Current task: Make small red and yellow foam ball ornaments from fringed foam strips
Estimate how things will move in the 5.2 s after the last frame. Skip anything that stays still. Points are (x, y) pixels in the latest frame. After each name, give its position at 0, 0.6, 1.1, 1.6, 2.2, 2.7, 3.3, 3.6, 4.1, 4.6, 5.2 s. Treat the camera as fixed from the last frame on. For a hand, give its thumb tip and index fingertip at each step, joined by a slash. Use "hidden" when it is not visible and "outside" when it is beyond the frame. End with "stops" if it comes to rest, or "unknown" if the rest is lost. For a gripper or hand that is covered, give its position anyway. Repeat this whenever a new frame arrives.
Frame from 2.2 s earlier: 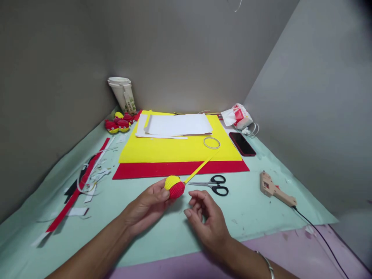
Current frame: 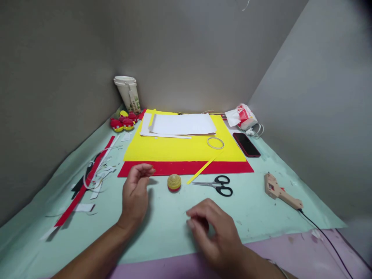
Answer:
black-handled scissors: (216, 185) (216, 185) (216, 185) (216, 185) (216, 184) (219, 188) (206, 195) (212, 195) (198, 230) (200, 229) (192, 240)
narrow yellow foam strip: (202, 169) (202, 169) (202, 169) (201, 170) (217, 170) stops

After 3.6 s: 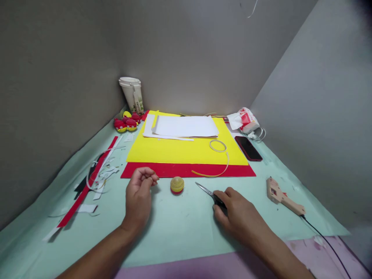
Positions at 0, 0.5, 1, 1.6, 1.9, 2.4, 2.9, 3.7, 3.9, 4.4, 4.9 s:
black-handled scissors: (216, 198) (202, 234) (204, 234) (196, 244) (199, 237) (228, 202) (230, 203) (237, 203) stops
narrow yellow foam strip: (221, 174) (221, 174) (221, 174) (221, 174) (221, 174) (221, 174) (224, 170) (220, 239) (218, 251) (221, 245) (208, 234)
left hand: (152, 178)/(153, 175) (153, 178)/(154, 174) (152, 179)/(153, 175) (152, 179)/(152, 175) (151, 179)/(152, 174) (153, 178)/(153, 174) (153, 177)/(154, 174) (190, 200)/(193, 197) (194, 206)/(197, 201) (195, 211)/(197, 212) (177, 187)/(170, 175)
right hand: (219, 210)/(213, 200) (210, 246)/(199, 228) (213, 254)/(200, 235) (207, 264)/(196, 246) (206, 257)/(194, 241) (233, 210)/(228, 202) (203, 175)/(200, 176) (197, 200)/(199, 203) (192, 215)/(193, 218) (201, 215)/(202, 217) (212, 180)/(210, 177)

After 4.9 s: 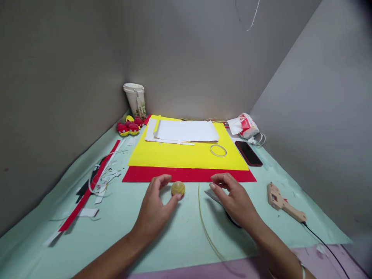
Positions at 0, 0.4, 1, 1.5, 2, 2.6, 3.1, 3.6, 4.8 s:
yellow coiled foam dome: (178, 188) (178, 188) (184, 191) (190, 200) (188, 207) (189, 207) (189, 211) (190, 211) (192, 194)
left hand: (179, 192)/(171, 179) (180, 193)/(176, 176) (176, 186)/(185, 187) (182, 189)/(191, 200) (190, 203)/(185, 200) (190, 200)/(187, 196) (179, 210)/(192, 202) (181, 209)/(191, 202) (189, 205)/(188, 210)
right hand: (212, 184)/(211, 182) (193, 196)/(191, 188) (196, 206)/(194, 181) (189, 215)/(186, 190) (189, 222)/(180, 195) (196, 213)/(188, 196) (194, 217)/(187, 198) (194, 217)/(188, 200) (197, 202)/(193, 189)

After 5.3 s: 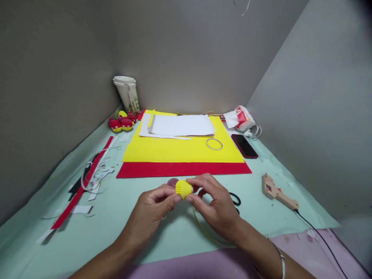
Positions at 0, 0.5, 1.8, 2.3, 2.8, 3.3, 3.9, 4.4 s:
left hand: (183, 195)/(181, 206) (183, 195)/(181, 203) (183, 198)/(183, 201) (184, 197)/(181, 203) (183, 198)/(187, 195) (183, 199)/(184, 203) (184, 200)/(185, 202) (185, 198)/(187, 196)

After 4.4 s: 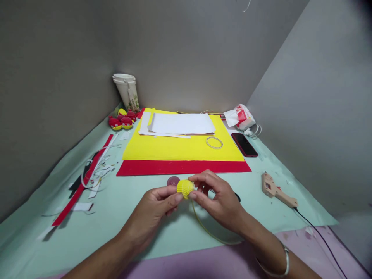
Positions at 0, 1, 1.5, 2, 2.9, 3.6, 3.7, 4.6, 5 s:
left hand: (186, 196)/(187, 193) (186, 198)/(185, 201) (187, 200)/(185, 202) (185, 198)/(183, 201) stops

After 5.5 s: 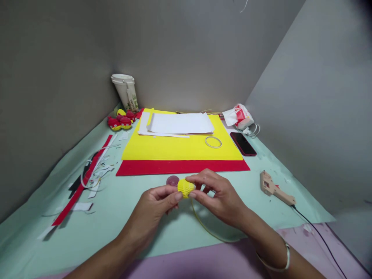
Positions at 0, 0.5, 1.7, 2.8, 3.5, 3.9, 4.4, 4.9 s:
left hand: (186, 197)/(183, 199) (185, 195)/(183, 199) (185, 198)/(183, 204) (185, 201)/(186, 197) (186, 198)/(180, 210) (187, 199)/(183, 206) (186, 197)/(182, 207) (186, 198)/(185, 199)

